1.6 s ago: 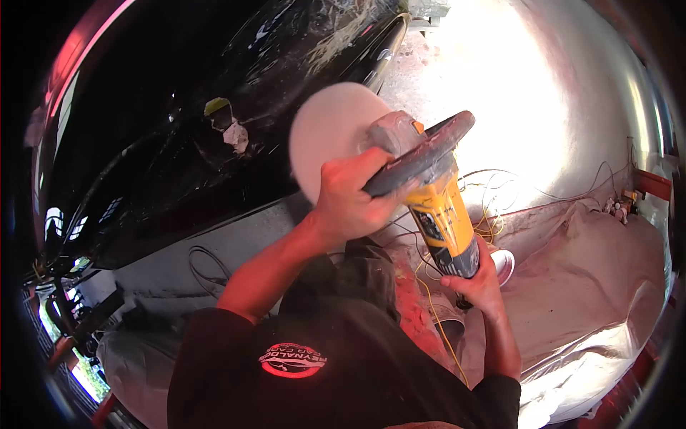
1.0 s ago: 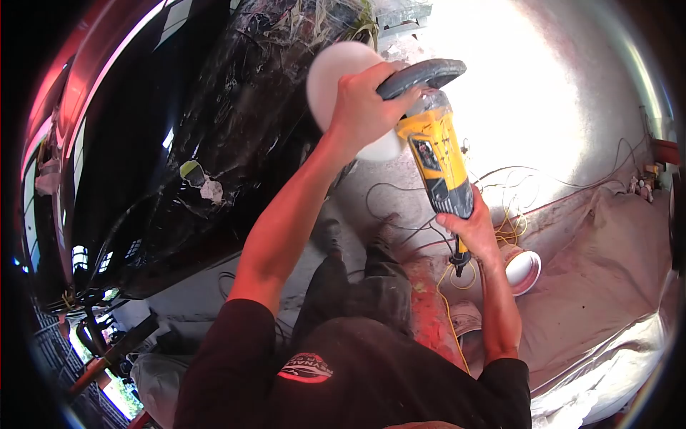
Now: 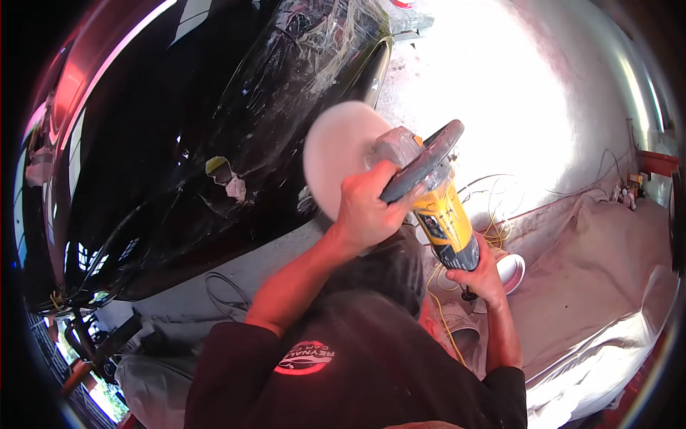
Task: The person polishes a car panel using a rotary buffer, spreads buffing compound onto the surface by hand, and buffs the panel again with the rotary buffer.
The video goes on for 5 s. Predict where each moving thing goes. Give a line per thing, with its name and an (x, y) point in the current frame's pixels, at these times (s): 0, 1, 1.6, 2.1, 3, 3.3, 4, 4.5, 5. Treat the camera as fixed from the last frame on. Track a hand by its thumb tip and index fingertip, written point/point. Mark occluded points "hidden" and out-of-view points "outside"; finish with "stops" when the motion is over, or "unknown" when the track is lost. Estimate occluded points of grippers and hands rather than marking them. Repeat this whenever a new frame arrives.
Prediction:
yellow rotary buffer with white pad: (418, 182) (465, 72) (469, 71) (468, 64) (459, 95) (468, 84) (464, 88) (457, 98) (440, 135)
left hand: (417, 187)/(403, 181) (472, 60)/(458, 53) (478, 54)/(470, 48) (481, 48)/(473, 41) (471, 72)/(463, 66) (482, 60)/(475, 53) (476, 65)/(469, 59) (476, 77)/(470, 69) (448, 116)/(441, 114)
right hand: (446, 275)/(462, 233) (524, 138)/(510, 108) (525, 137)/(508, 115) (523, 129)/(503, 111) (498, 148)/(478, 143) (504, 143)/(482, 135) (500, 145)/(479, 139) (488, 159)/(470, 148) (476, 186)/(459, 184)

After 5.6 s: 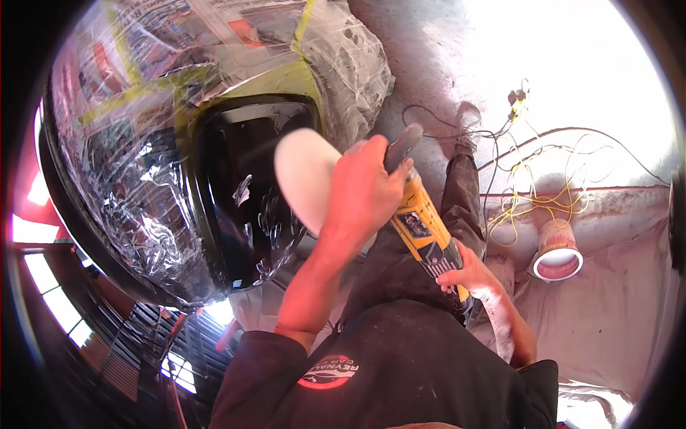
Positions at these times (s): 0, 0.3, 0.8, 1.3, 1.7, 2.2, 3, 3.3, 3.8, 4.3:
yellow rotary buffer with white pad: (397, 190) (402, 185) (387, 202) (378, 197) (364, 202) (348, 238) (311, 261) (282, 256) (287, 335) (267, 304)
left hand: (406, 164)/(384, 167) (416, 151)/(396, 147) (396, 187)/(375, 185) (377, 196)/(359, 171) (353, 222)/(332, 196) (317, 294)/(291, 289) (266, 321)/(251, 314) (235, 317)/(227, 307) (267, 362)/(248, 357) (240, 348)/(226, 340)
right hand: (438, 281)/(433, 251) (437, 275)/(428, 252) (430, 293)/(429, 260) (422, 293)/(428, 247) (413, 300)/(430, 247) (406, 319)/(429, 265) (401, 328)/(433, 280) (407, 329)/(442, 285) (372, 382)/(378, 355) (402, 387)/(427, 351)

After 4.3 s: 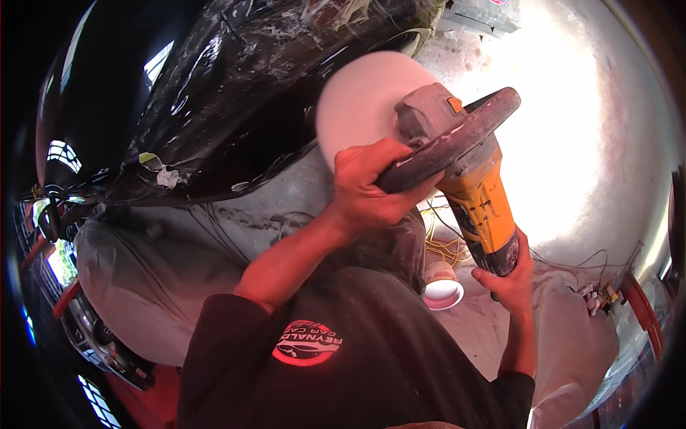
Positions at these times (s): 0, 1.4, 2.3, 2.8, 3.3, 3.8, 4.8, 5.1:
yellow rotary buffer with white pad: (456, 153) (417, 171) (294, 259) (419, 179) (404, 199) (452, 159) (491, 128) (486, 134)
left hand: (433, 177)/(419, 162) (386, 210)/(369, 198) (258, 305)/(242, 304) (415, 199)/(409, 187) (412, 218)/(402, 205) (469, 168)/(459, 156) (508, 129)/(498, 119) (497, 137)/(491, 125)
right hand: (475, 270)/(506, 220) (453, 289)/(486, 234) (347, 321)/(371, 272) (401, 272)/(429, 236) (386, 280)/(409, 244) (423, 253)/(445, 221) (484, 234)/(500, 196) (482, 241)/(495, 197)

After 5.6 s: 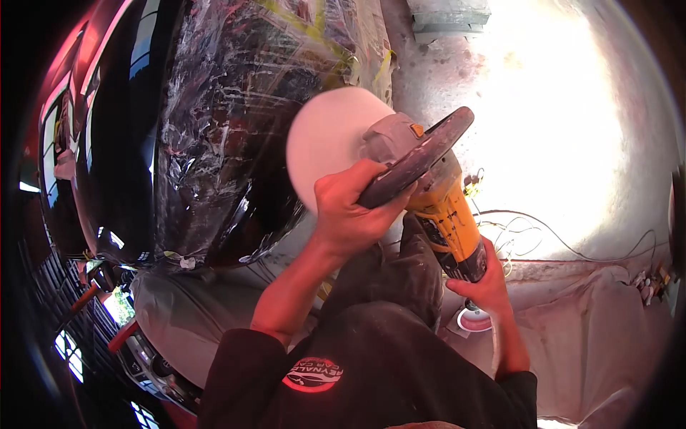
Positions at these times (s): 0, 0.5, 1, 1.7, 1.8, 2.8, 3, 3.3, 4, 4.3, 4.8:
yellow rotary buffer with white pad: (420, 174) (406, 208) (401, 210) (397, 206) (391, 215) (337, 281) (341, 277) (375, 235) (359, 246) (378, 231) (363, 259)
left hand: (411, 185)/(395, 178) (393, 232)/(381, 222) (383, 232)/(371, 224) (405, 214)/(392, 202) (396, 225)/(382, 214) (322, 300)/(311, 292) (325, 297)/(310, 295) (363, 239)/(345, 230) (339, 268)/(323, 263) (373, 247)/(372, 229) (377, 258)/(374, 245)
right hand: (447, 284)/(467, 235) (436, 305)/(454, 256) (422, 303)/(445, 257) (400, 288)/(418, 261) (393, 295)/(411, 269) (349, 336)/(372, 307) (353, 334)/(378, 303) (376, 300)/(403, 272) (371, 309)/(400, 277) (375, 292)/(394, 266) (355, 315)/(363, 295)

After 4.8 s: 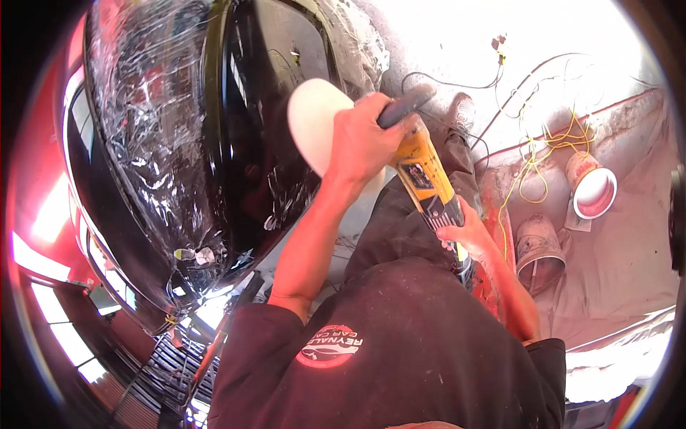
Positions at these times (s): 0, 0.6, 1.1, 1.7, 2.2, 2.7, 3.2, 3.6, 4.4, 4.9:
yellow rotary buffer with white pad: (401, 142) (391, 89) (404, 98) (400, 143) (393, 200) (389, 153) (390, 188) (376, 154) (370, 186) (344, 153)
left hand: (410, 121)/(396, 107) (399, 63)/(370, 69) (416, 71)/(399, 72) (415, 117)/(399, 111) (408, 183)/(394, 178) (396, 132)/(380, 123) (402, 164)/(386, 158) (374, 137)/(355, 131) (345, 228)/(320, 226) (307, 202)/(280, 201)
right hand: (437, 233)/(439, 203) (439, 198)/(443, 158) (440, 193)/(438, 172) (423, 229)/(423, 209) (409, 269)/(411, 255) (416, 238)/(421, 212) (417, 264)/(422, 240) (417, 243)/(425, 210) (428, 271)/(447, 221) (431, 245)/(453, 187)

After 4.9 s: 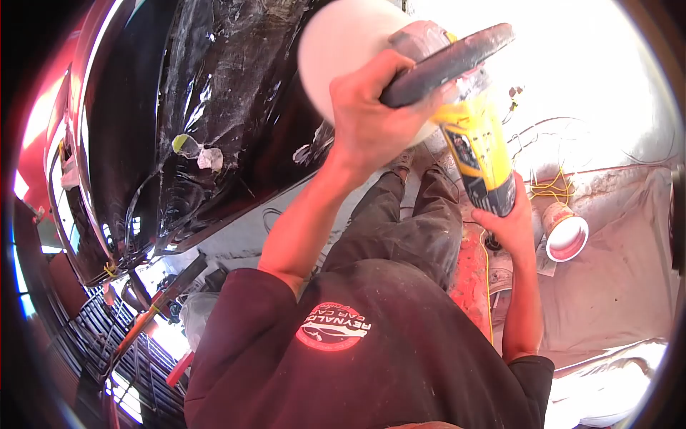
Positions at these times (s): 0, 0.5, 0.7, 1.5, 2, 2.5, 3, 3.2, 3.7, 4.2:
yellow rotary buffer with white pad: (452, 92) (427, 167) (441, 98) (439, 111) (430, 119) (336, 260) (316, 272) (323, 256) (334, 204) (287, 277)
left hand: (439, 101)/(413, 88) (407, 213)/(390, 205) (430, 117)/(408, 109) (423, 140)/(401, 133) (416, 127)/(383, 125) (302, 284)/(287, 276) (274, 293)/(265, 283) (279, 265)/(272, 258) (281, 215)/(281, 199) (248, 300)/(239, 288)
right hand: (475, 213)/(500, 167) (469, 258)/(489, 199) (481, 220)/(501, 167) (485, 227)/(507, 174) (467, 241)/(488, 195) (351, 324)/(388, 295) (351, 338)/(386, 319) (362, 334)/(399, 316) (400, 325)/(442, 295) (340, 353)/(373, 333)

